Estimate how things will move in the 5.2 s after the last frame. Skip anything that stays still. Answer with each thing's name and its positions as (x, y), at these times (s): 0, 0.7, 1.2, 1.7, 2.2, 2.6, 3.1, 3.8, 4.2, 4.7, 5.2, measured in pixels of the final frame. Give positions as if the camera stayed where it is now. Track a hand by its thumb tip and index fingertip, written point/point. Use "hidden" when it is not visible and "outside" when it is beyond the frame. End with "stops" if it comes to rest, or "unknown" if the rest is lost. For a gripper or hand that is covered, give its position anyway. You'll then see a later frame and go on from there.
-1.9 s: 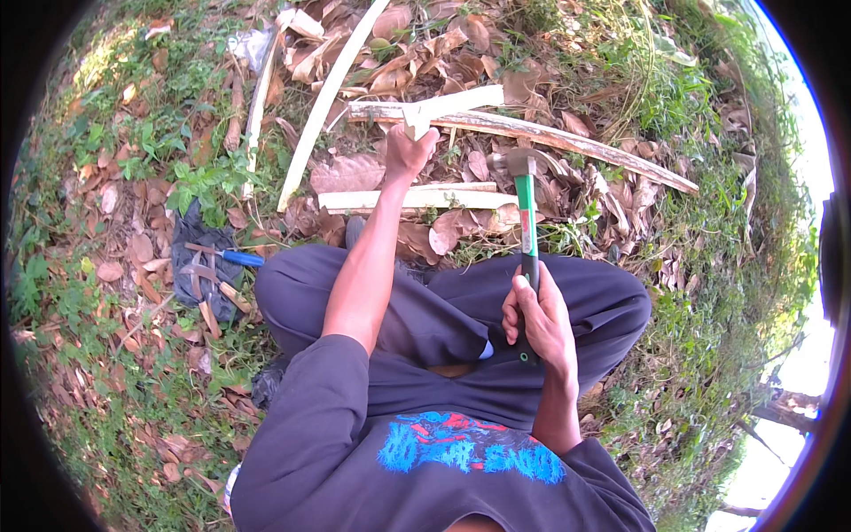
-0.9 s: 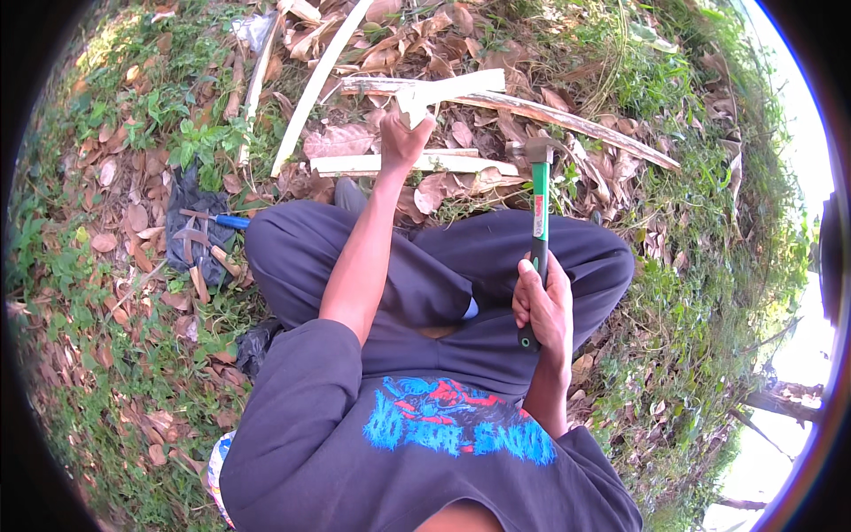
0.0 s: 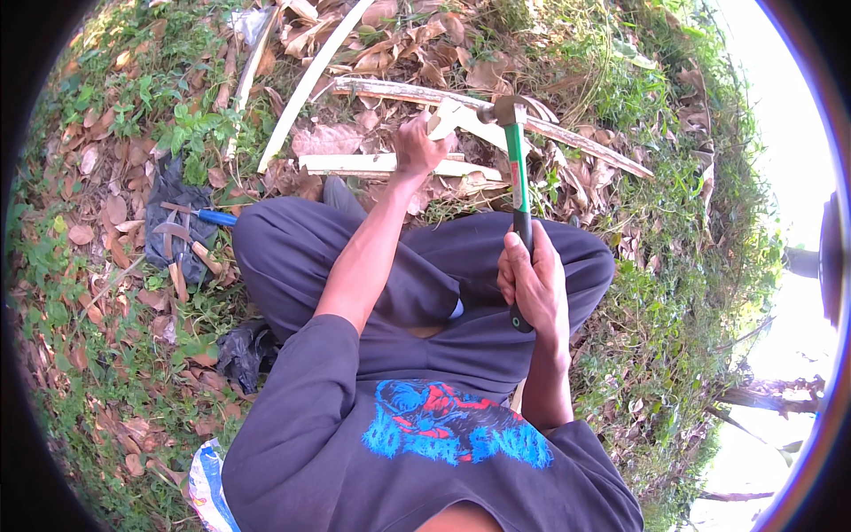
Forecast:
green-handled claw hammer: (519, 193) (496, 172) (511, 176) (544, 163) (513, 166) (558, 158) (498, 179) (612, 201) (556, 257) (537, 244) (489, 172)
L-shaped joined pale wood pieces: (461, 117) (480, 123) (476, 123) (478, 122) (479, 126) (478, 126) (482, 135) (423, 78) (411, 65) (414, 88) (428, 101)
left hand: (453, 128)/(438, 122) (456, 134)/(441, 130) (453, 133)/(440, 133) (451, 134)/(438, 134) (456, 137)/(442, 137) (452, 135)/(439, 134) (455, 138)/(442, 138) (426, 97)/(414, 94) (406, 99)/(403, 96) (417, 113)/(421, 111) (428, 116)/(429, 109)
right hand: (507, 233)/(508, 247) (494, 210)/(496, 228) (509, 214)/(514, 229) (532, 194)/(536, 212) (510, 197)/(518, 209) (543, 191)/(544, 212) (494, 208)/(507, 218) (593, 228)/(581, 255) (544, 280)/(540, 297) (523, 276)/(523, 290) (470, 207)/(475, 212)

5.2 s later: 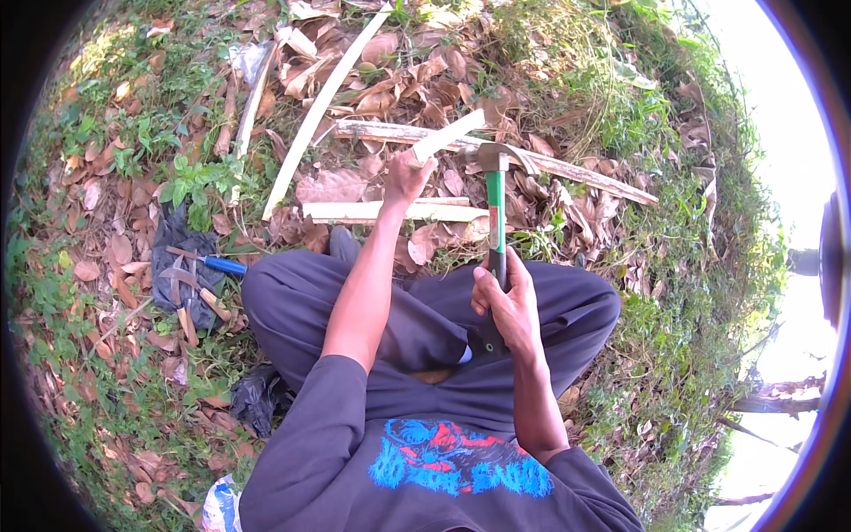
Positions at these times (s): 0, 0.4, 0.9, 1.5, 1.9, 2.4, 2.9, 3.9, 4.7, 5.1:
green-handled claw hammer: (497, 229) (485, 212) (502, 190) (481, 205) (485, 200) (503, 203) (530, 185) (546, 184) (613, 255) (603, 246)
L-shaped joined pale wood pieces: (433, 144) (441, 145) (438, 147) (447, 161) (449, 157) (450, 155) (451, 150) (448, 157) (509, 187) (499, 192)
left hand: (434, 160)/(434, 152) (440, 163)/(438, 150) (435, 162)/(436, 154) (446, 167)/(443, 167) (443, 167)/(444, 152) (442, 172)/(445, 156) (440, 168)/(442, 162) (439, 176)/(439, 165) (479, 208)/(474, 198) (473, 215)/(473, 202)
right hand: (478, 265)/(484, 269) (478, 233)/(476, 246) (493, 209)/(503, 227) (473, 224)/(486, 230) (480, 223)/(494, 235) (491, 221)/(498, 237) (515, 201)/(524, 220) (524, 199)/(521, 219) (569, 260)/(586, 264) (563, 252)/(578, 254)

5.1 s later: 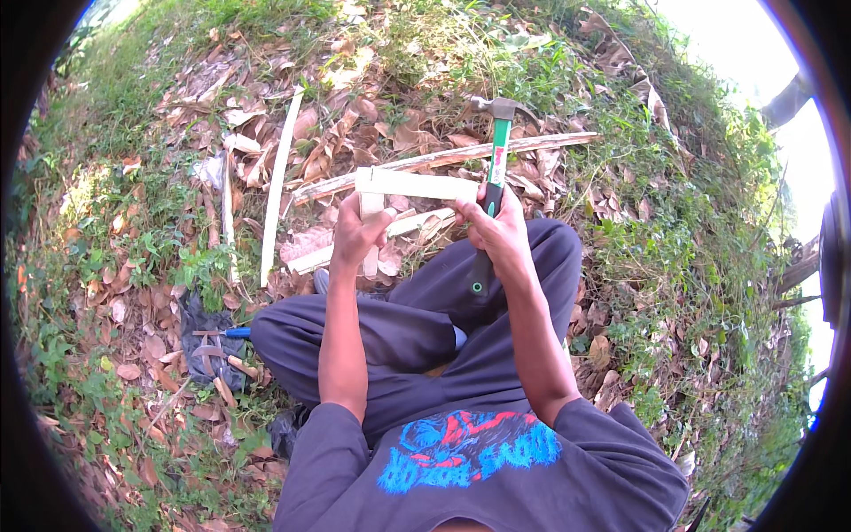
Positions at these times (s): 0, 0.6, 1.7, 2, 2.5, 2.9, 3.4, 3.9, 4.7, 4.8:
green-handled claw hammer: (495, 178) (455, 180) (469, 258) (466, 254) (470, 253) (469, 230) (484, 247) stops
L-shaped joined pale wood pieces: (394, 182) (389, 213) (389, 207) (404, 214) (378, 192) (387, 197) stops
left hand: (388, 209)/(389, 202) (357, 200)/(376, 205) (365, 208)/(367, 199) (393, 218)/(387, 202) (374, 201)/(369, 190) (379, 209)/(378, 199) stops
right hand: (461, 200)/(479, 196) (433, 203)/(446, 200) (455, 271)/(461, 282) (452, 271)/(459, 281) (464, 268)/(461, 278) (459, 254)/(459, 265) (473, 260)/(474, 271) (466, 265)/(472, 273) stops

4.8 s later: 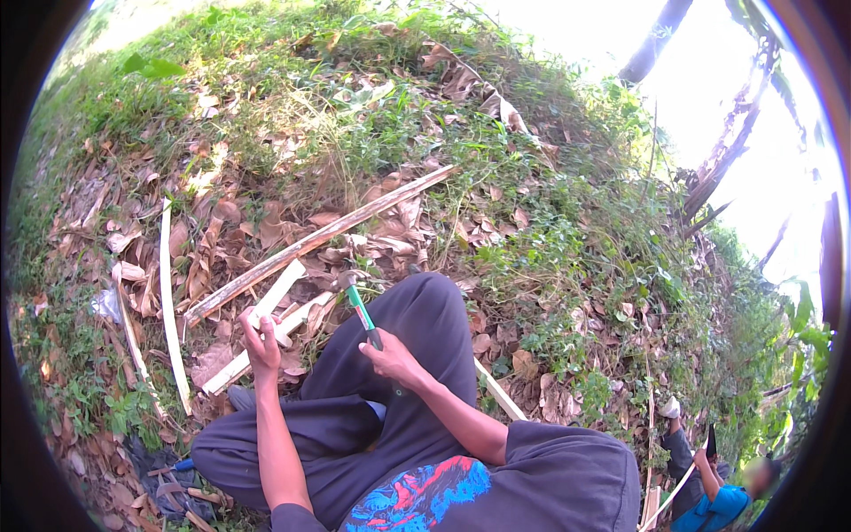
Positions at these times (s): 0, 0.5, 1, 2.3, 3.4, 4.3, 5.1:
green-handled claw hammer: (364, 318) (364, 318) (366, 321) (360, 332) (323, 304) (324, 322) (327, 312)
L-shaped joined pale wood pieces: (267, 303) (266, 305) (264, 307) (270, 300) (280, 299) (291, 307) (289, 308)
left hand: (262, 318)/(259, 309) (262, 317)/(258, 309) (263, 319)/(260, 317) (258, 318)/(257, 301) (277, 316)/(273, 308) (287, 322)/(283, 313) (290, 324)/(285, 318)
right hand: (361, 345)/(371, 349) (360, 345)/(372, 348) (361, 344)/(372, 349) (360, 358)/(363, 359) (328, 334)/(339, 327) stops

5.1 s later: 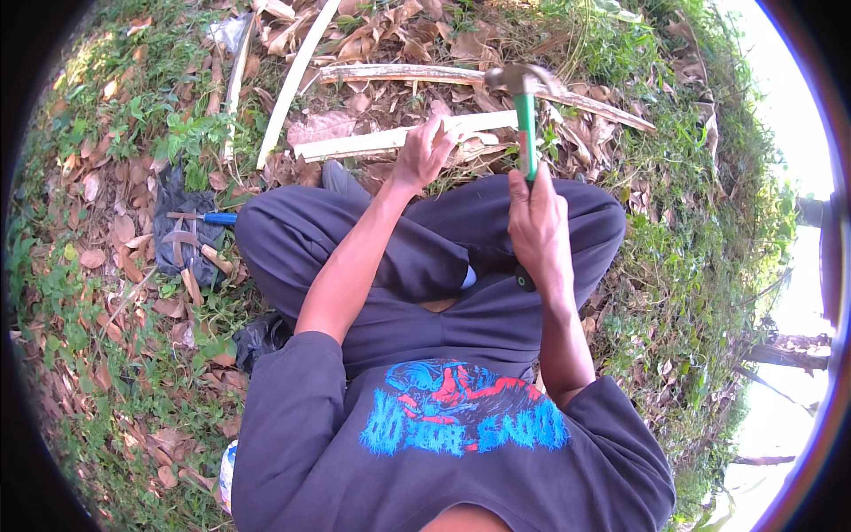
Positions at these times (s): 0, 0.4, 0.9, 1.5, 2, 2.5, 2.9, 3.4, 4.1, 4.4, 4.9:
green-handled claw hammer: (528, 157) (499, 165) (500, 169) (513, 158) (519, 152) (528, 146) (524, 170) (524, 195) (517, 176) (553, 159) (504, 179)
L-shaped joined pale wood pieces: (463, 124) (461, 118) (452, 114) (449, 112) (460, 117) (448, 108) (446, 115) (455, 130) (465, 129) (473, 129) (465, 126)
left hand: (454, 139)/(448, 130) (447, 127)/(447, 124) (444, 124)/(445, 119) (442, 122)/(440, 119) (445, 129)/(444, 126) (439, 120)/(439, 116) (437, 127)/(438, 122) (451, 144)/(446, 134) (462, 141)/(461, 144) stops
right hand: (510, 174)/(522, 184) (493, 181)/(506, 189) (494, 189)/(511, 185) (508, 174)/(520, 185) (507, 169)/(519, 179) (515, 160)/(526, 168) (511, 197)/(514, 199) (511, 222)/(515, 240) (513, 200)/(517, 221) (540, 188)/(534, 213) (499, 205)/(502, 227)

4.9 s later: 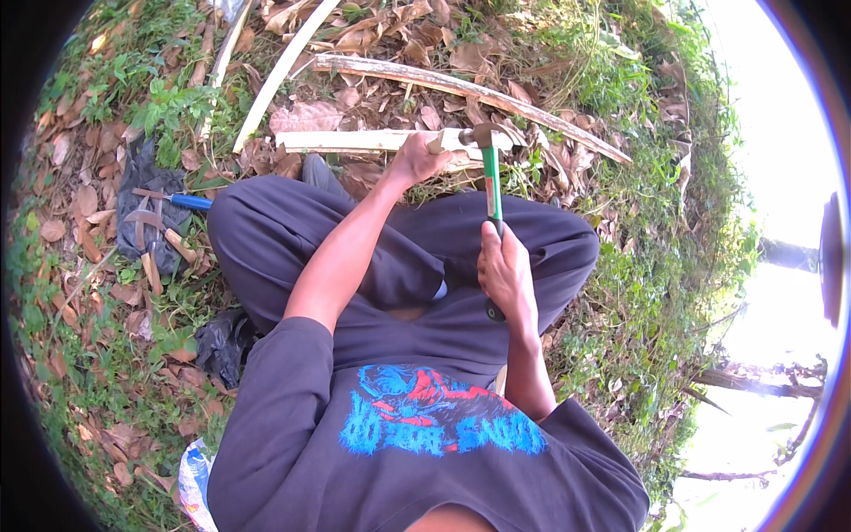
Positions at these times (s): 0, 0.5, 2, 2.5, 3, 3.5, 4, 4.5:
green-handled claw hammer: (493, 199) (566, 194) (515, 200) (556, 188) (523, 199) (565, 190) (508, 193) (554, 191)
right hand: (486, 225)/(484, 246) (544, 216)/(530, 240) (508, 220)/(506, 242) (539, 213)/(527, 240) (512, 220)/(505, 247) (540, 210)/(526, 235) (501, 217)/(504, 239) (524, 215)/(517, 242)

